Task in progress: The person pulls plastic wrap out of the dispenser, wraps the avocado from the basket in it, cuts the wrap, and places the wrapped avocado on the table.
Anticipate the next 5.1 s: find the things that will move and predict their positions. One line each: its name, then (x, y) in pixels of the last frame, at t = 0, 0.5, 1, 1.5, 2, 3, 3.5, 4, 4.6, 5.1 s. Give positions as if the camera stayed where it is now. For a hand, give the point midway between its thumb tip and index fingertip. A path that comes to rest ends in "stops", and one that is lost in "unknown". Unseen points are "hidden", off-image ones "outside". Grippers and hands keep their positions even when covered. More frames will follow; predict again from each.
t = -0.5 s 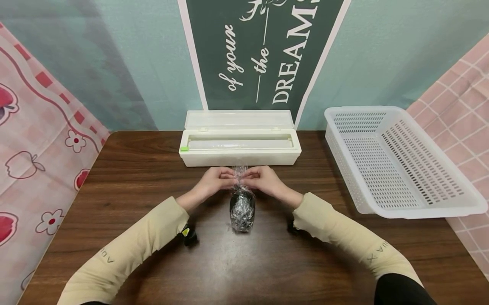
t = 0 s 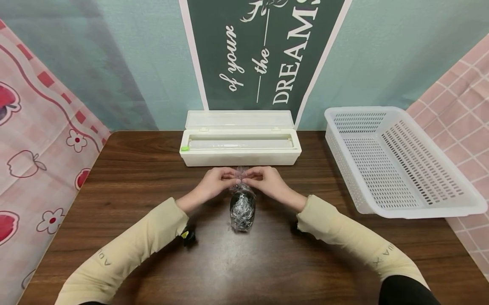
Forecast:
avocado in clear plastic wrap: (242, 210) (243, 211) (243, 210) (243, 211) (242, 212) (243, 211) (243, 211) (244, 209) (243, 204) (242, 200)
left hand: (245, 180) (247, 186) (249, 193) (249, 196) (248, 200) (246, 205) (246, 207) (243, 203) (241, 202) (243, 198)
right hand: (247, 179) (248, 186) (250, 192) (250, 195) (251, 199) (254, 206) (254, 207) (255, 205) (256, 201) (253, 198)

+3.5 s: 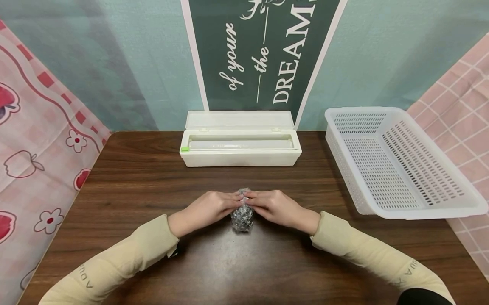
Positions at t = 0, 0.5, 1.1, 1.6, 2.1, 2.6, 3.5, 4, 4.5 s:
avocado in clear plastic wrap: (242, 211) (243, 209) (242, 204) (241, 200) (244, 196) (246, 191) (251, 191) (250, 202) (247, 206)
left hand: (245, 207) (242, 203) (240, 201) (242, 198) (245, 196) (246, 190) (249, 186) (248, 196) (245, 201)
right hand: (253, 207) (254, 205) (255, 201) (252, 198) (255, 195) (260, 190) (266, 188) (264, 198) (262, 202)

